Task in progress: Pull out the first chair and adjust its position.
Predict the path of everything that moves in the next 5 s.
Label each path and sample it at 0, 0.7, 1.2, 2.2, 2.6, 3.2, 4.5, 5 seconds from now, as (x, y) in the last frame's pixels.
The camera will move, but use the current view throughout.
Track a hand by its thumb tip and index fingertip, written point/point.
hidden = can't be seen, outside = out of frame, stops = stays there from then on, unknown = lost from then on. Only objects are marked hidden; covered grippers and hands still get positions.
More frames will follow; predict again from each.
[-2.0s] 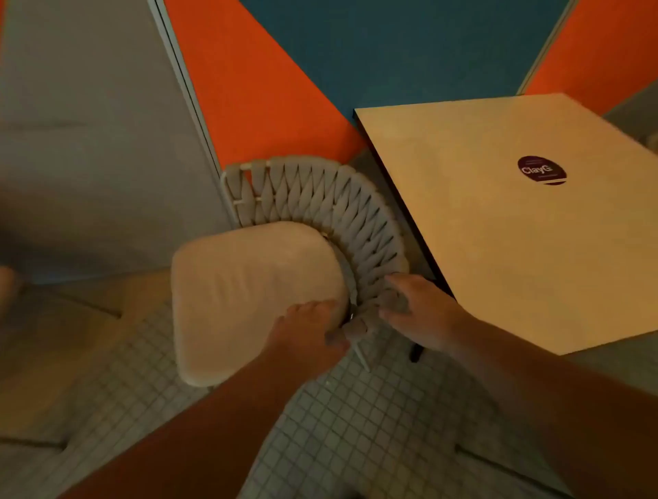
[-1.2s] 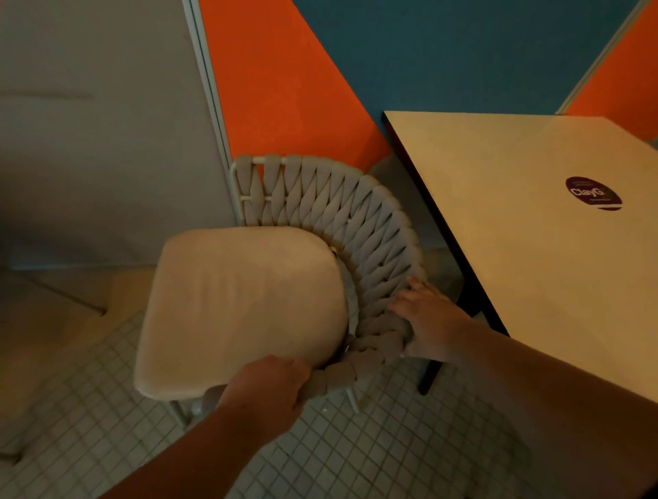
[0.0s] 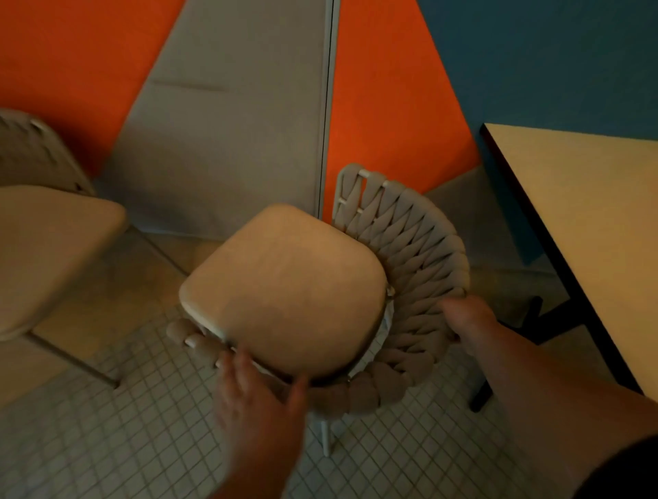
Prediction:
gray woven chair with beige cushion: (319, 298) (324, 301) (319, 308) (327, 302) (328, 301) (350, 318) (356, 305) (358, 303)
left hand: (305, 378)/(241, 346) (314, 401)/(293, 395) (239, 354)/(208, 345) (373, 399)/(339, 389) (366, 398)/(338, 388) (357, 430)/(333, 410) (310, 383)/(294, 318) (410, 416)/(371, 393)
right hand: (439, 300)/(445, 308) (448, 288)/(448, 295) (415, 338)/(419, 340) (422, 385)/(407, 327) (418, 386)/(409, 335) (431, 426)/(453, 392) (389, 411)/(411, 382) (461, 397)/(456, 352)

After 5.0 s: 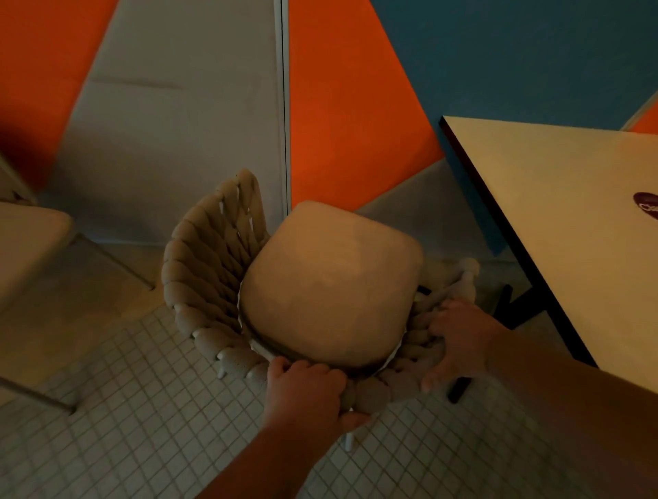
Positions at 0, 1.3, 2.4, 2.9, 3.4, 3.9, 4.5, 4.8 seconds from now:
gray woven chair with beige cushion: (317, 300) (300, 297) (303, 291) (304, 288) (299, 285) (305, 278) (345, 284) (345, 284)
left hand: (372, 416)/(334, 395) (224, 346)/(195, 290) (170, 272)/(157, 255) (172, 244)/(159, 226) (187, 317)/(149, 283) (193, 282)/(165, 250) (292, 232)/(284, 184) (425, 269)/(403, 203)
right hand: (424, 390)/(422, 345) (300, 424)/(337, 375) (229, 393)/(283, 384) (198, 364)/(250, 368) (235, 365)/(290, 380) (230, 333)/(274, 359) (368, 272)/(407, 235) (569, 321)/(630, 262)

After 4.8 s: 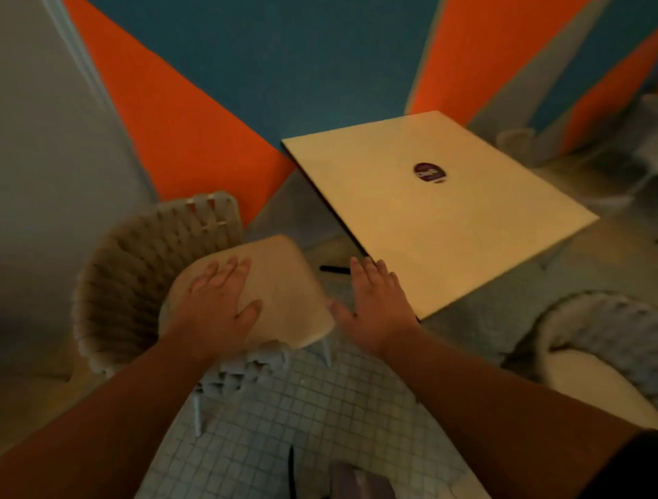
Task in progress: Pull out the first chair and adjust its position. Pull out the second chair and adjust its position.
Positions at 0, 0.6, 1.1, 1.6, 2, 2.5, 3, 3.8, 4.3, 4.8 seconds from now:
gray woven chair with beige cushion: (591, 365) (591, 365) (591, 365) (591, 365) (591, 365) (591, 365) (606, 428) (633, 429) (632, 416) (647, 426)
left hand: (260, 299)/(246, 259) (503, 372)/(505, 313) (625, 448)/(604, 381) (647, 424)/(619, 369) (611, 399)/(596, 362) (553, 426)/(557, 392) (558, 427)/(550, 405) outside/(637, 496) outside (556, 422)/(570, 383)
right hand: (329, 296)/(356, 253) (647, 479)/outside outside outside outside (586, 475)/(589, 439) (593, 468)/(588, 445) outside outside outside/(628, 474)

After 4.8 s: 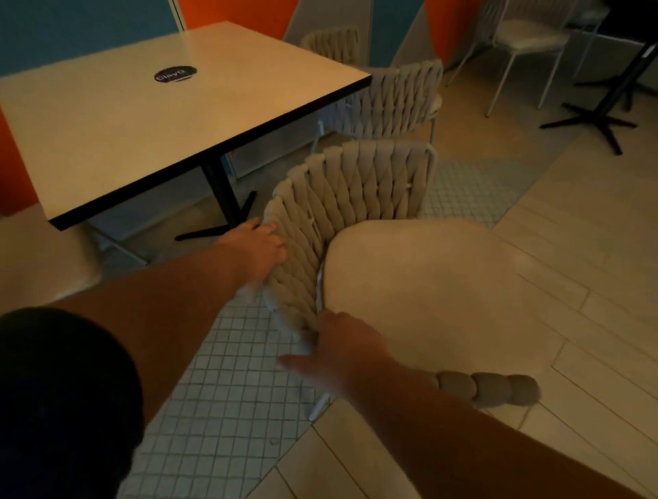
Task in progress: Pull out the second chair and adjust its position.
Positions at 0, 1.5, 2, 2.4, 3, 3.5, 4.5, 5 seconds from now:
gray woven chair with beige cushion: (406, 280) (392, 277) (399, 279) (393, 282) (384, 277) (381, 279) (375, 282) (355, 284)
left hand: (256, 299)/(291, 252) (363, 366)/(348, 334) (292, 264)/(264, 219) (271, 253)/(240, 215) (278, 286)/(236, 254) (299, 330)/(254, 302) (344, 387)/(306, 352) (372, 397)/(309, 384)
right hand: (281, 358)/(314, 331) (462, 389)/(460, 367) (465, 334)/(522, 307) (478, 352)/(537, 323) (515, 315)/(548, 278) (518, 284)/(536, 243) (458, 361)/(448, 325) (471, 339)/(459, 306)

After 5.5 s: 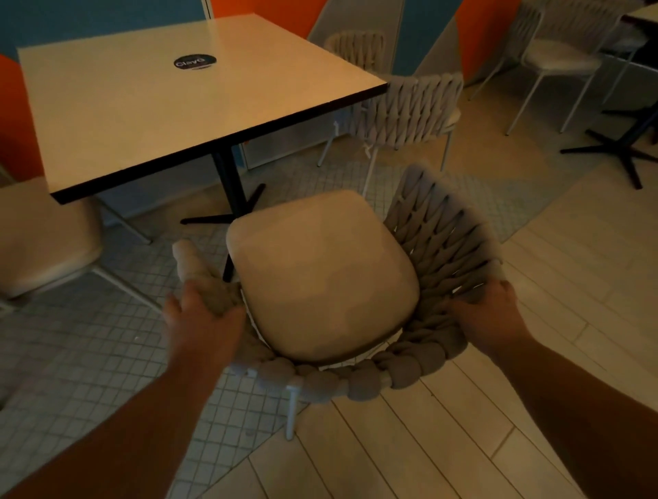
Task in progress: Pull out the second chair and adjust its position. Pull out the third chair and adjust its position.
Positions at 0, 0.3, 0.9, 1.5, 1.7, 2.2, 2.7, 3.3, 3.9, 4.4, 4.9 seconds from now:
gray woven chair with beige cushion: (341, 288) (341, 288) (335, 282) (320, 270) stops
left hand: (239, 311)/(196, 286) (217, 303)/(209, 295) (222, 315)/(193, 297) (201, 259)/(161, 248) (205, 249)/(178, 208) (435, 154)/(367, 121) (485, 58)/(433, 27) (480, 32)/(438, 14) (472, 25)/(438, 11) (416, 64)/(400, 43) (387, 95)/(377, 93)
right hand: (442, 302)/(482, 278) (454, 305)/(493, 276) (447, 286)/(482, 260) (398, 256)/(427, 213) (408, 238)/(445, 182) (546, 135)/(544, 100) (578, 51)/(572, 29) (540, 23)/(522, 14) (495, 29)/(481, 21) (430, 62)/(423, 57) (417, 77)/(420, 84)

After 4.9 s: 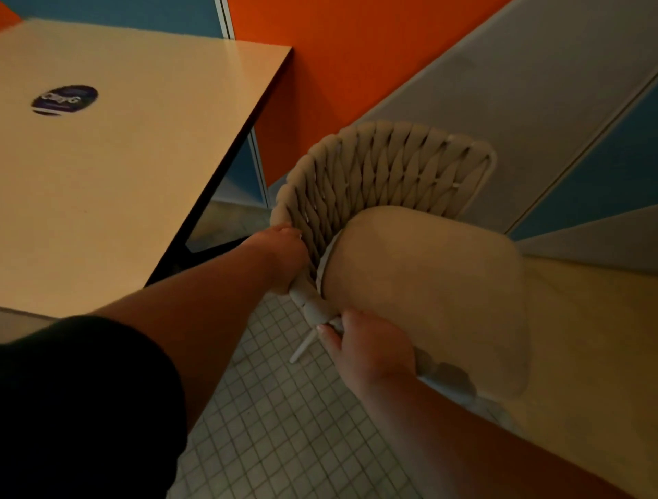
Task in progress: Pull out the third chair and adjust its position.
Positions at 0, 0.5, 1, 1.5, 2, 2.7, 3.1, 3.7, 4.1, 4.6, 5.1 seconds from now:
gray woven chair with beige cushion: (401, 268) (401, 269) (388, 263) (386, 259) (387, 263) (378, 266) (373, 276) (379, 283) (376, 282) (377, 282) (383, 282)
left hand: (290, 293)/(302, 270) (297, 296)/(299, 283) (330, 356)/(324, 334) (385, 376)/(373, 357) (274, 288)/(292, 262) (284, 312)/(288, 294) (327, 362)/(322, 349) (274, 274)/(212, 241) (262, 284)/(223, 246) (274, 310)/(221, 273) (328, 343)/(261, 330)
right hand: (320, 320)/(343, 327) (327, 332)/(353, 340) (405, 354)/(423, 370) (457, 345)/(472, 355) (341, 374)/(384, 371) (379, 387)/(423, 374) (455, 359)/(471, 362) (479, 326)/(540, 304) (490, 343)/(544, 323) (504, 312)/(548, 289) (529, 276)/(553, 239)

